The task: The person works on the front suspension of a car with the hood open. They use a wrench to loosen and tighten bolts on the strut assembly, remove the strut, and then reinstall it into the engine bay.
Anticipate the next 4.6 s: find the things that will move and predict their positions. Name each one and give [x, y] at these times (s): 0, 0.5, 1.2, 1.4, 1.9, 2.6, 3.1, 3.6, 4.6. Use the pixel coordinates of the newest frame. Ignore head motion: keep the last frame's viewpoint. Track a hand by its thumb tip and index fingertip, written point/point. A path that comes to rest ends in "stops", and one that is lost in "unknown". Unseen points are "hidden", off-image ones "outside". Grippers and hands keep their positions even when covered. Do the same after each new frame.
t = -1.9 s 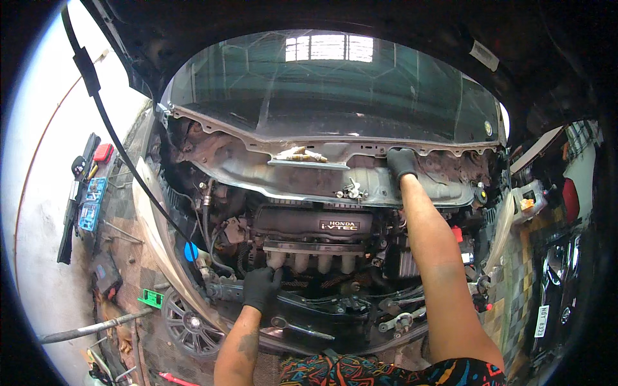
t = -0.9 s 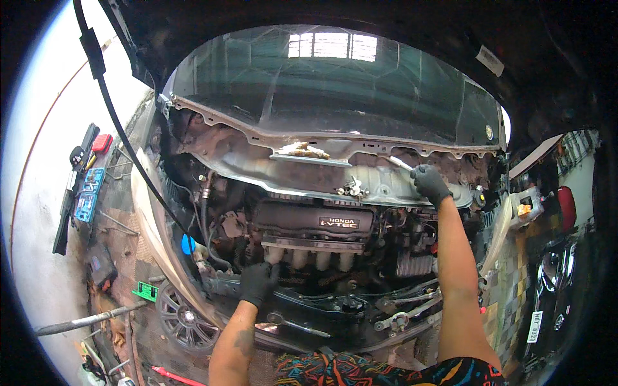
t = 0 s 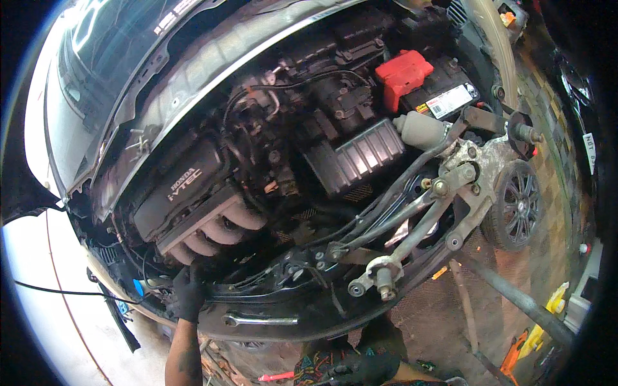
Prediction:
chrome socket tool: [333, 380] [333, 369] [334, 352] [325, 321] [201, 67] [203, 82] [189, 80] [402, 264] [461, 225]
left hand: [196, 264]/[202, 269] [193, 263]/[201, 274] [203, 261]/[205, 268] [205, 255]/[209, 262] [210, 254]/[215, 263] [208, 257]/[212, 265] [205, 257]/[210, 268] [177, 206]/[169, 202] [165, 151]/[165, 164]
right hand: [336, 375]/[323, 369] [356, 367]/[343, 361] [360, 371]/[352, 361] [344, 353]/[337, 339] [225, 61]/[233, 55] [216, 82]/[209, 69] [207, 78]/[211, 71] [416, 280]/[407, 263] [475, 240]/[458, 226]

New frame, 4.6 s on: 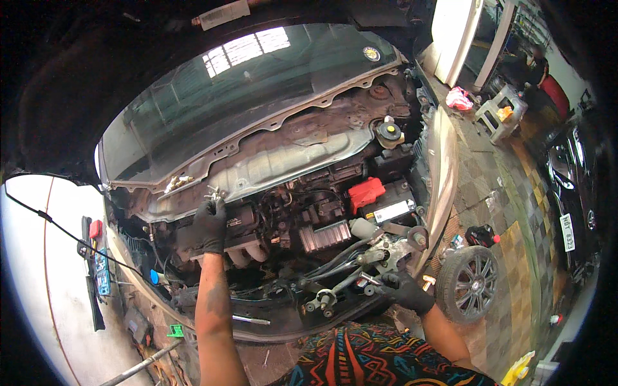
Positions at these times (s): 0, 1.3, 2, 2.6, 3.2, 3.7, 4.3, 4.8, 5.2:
chrome socket tool: [372, 280] [358, 280] [342, 289] [336, 218] [343, 134] [353, 110] [346, 101] hidden hidden
small metal bolt: [213, 198] [291, 252] [307, 230] [322, 207] [331, 127] [344, 105] hidden hidden hidden
left hand: [221, 201]/[217, 207] [281, 262]/[280, 254] [319, 298]/[319, 287] [315, 209]/[322, 207] [329, 126]/[321, 126] [345, 148]/[333, 131] [334, 155]/[334, 153] [338, 155]/[337, 153] [340, 157]/[339, 154]
right hand: [377, 288]/[372, 281] [371, 287]/[369, 276] [360, 292]/[355, 278] [350, 230]/[347, 220] [352, 147]/[353, 145] [360, 117]/[359, 118] [353, 102]/[360, 100] stops

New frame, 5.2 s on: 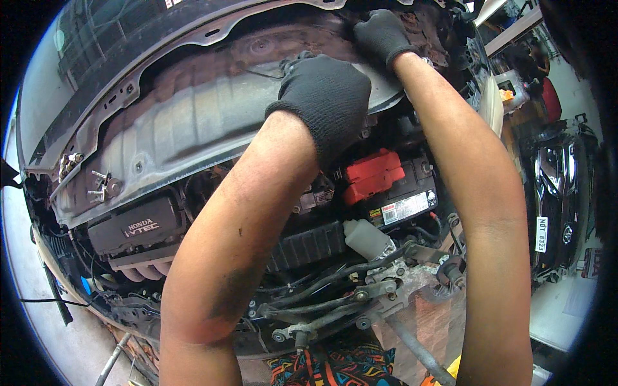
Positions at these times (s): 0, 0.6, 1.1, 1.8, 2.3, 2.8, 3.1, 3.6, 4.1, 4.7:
left hand: [344, 109]/[339, 102] [348, 112]/[340, 100] [343, 97]/[329, 54] [238, 45]/outside unknown
right hand: [358, 23]/[367, 21] [349, 22]/[361, 20] [344, 20]/[362, 22] [345, 22]/[354, 25] [344, 21]/[352, 27] [337, 25]/[352, 27] [347, 24]/[352, 28] [348, 27]/[350, 29] [342, 24]/[355, 29] [352, 22]/[350, 27]

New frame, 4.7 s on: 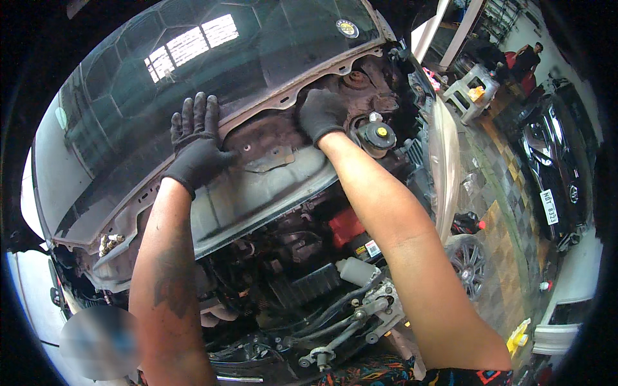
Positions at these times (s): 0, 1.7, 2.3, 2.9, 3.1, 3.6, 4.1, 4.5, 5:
chrome socket tool: hidden [305, 110] [300, 100] [311, 106] [315, 108] [324, 112] [429, 181] [424, 184] [432, 166]
left hand: [237, 151]/[212, 97] [235, 153]/[212, 100] [235, 155]/[211, 100] [244, 151]/[223, 96] [232, 156]/[210, 102] [244, 154]/[220, 95] [231, 150]/[198, 98] [290, 202]/[278, 155] [313, 198]/[299, 152]
right hand: [312, 99]/[311, 101] [311, 116]/[312, 119] [303, 114]/[309, 109] [310, 101]/[312, 104] [301, 102]/[292, 106] [324, 121]/[325, 117] [433, 191]/[438, 178] [426, 195]/[435, 181] [434, 179]/[433, 171]

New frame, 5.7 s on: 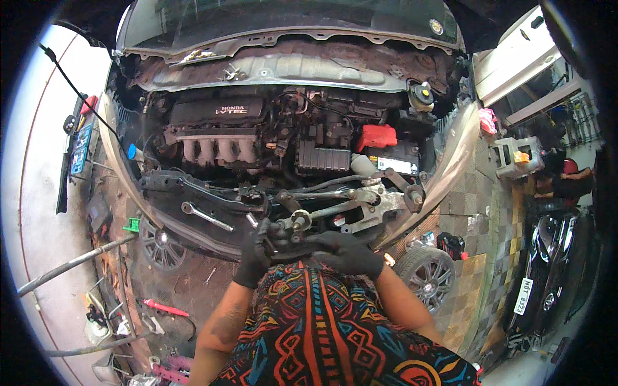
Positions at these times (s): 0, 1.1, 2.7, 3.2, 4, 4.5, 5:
chrome socket tool: [259, 230] [281, 234] [263, 147] [317, 67] [334, 63] [328, 65] [332, 60]
wiper motor and linkage assembly: [350, 205] [355, 205] [390, 124] [396, 67] stops
left hand: [271, 231]/[278, 221] [288, 222]/[299, 222] [290, 151]/[296, 151] [332, 83]/[331, 85] [350, 78]/[336, 83] [345, 76]/[336, 81] [353, 73]/[344, 78]
right hand: [319, 255]/[313, 238] [436, 189]/[421, 185] [457, 145]/[461, 131] [464, 83]/[458, 76] [458, 73]/[452, 68] stops

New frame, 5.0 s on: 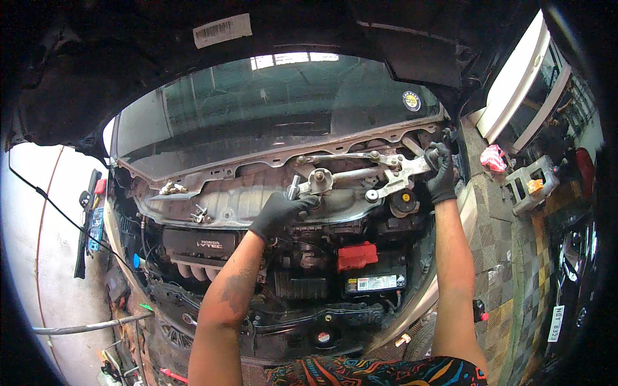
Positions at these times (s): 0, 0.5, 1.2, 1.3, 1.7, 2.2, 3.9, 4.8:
chrome socket tool: [294, 187] [311, 189] [311, 180] [311, 181] [306, 176] [297, 167] [290, 166] [297, 169]
wiper motor and linkage assembly: [370, 173] [377, 167] [373, 161] [374, 162] [372, 162] [368, 159] stops
left hand: [317, 200]/[310, 203] [327, 202]/[322, 204] [329, 194]/[313, 193] [331, 196]/[308, 188] [330, 195]/[301, 182] [323, 192]/[296, 167] [309, 178]/[295, 172] [315, 179]/[292, 174]
right hand: [442, 146]/[435, 143] [447, 140]/[440, 136] [437, 140]/[434, 136] [438, 142]/[434, 137] [437, 141]/[433, 136] [428, 145]/[428, 139] [417, 163]/[423, 150] [421, 151]/[425, 137]

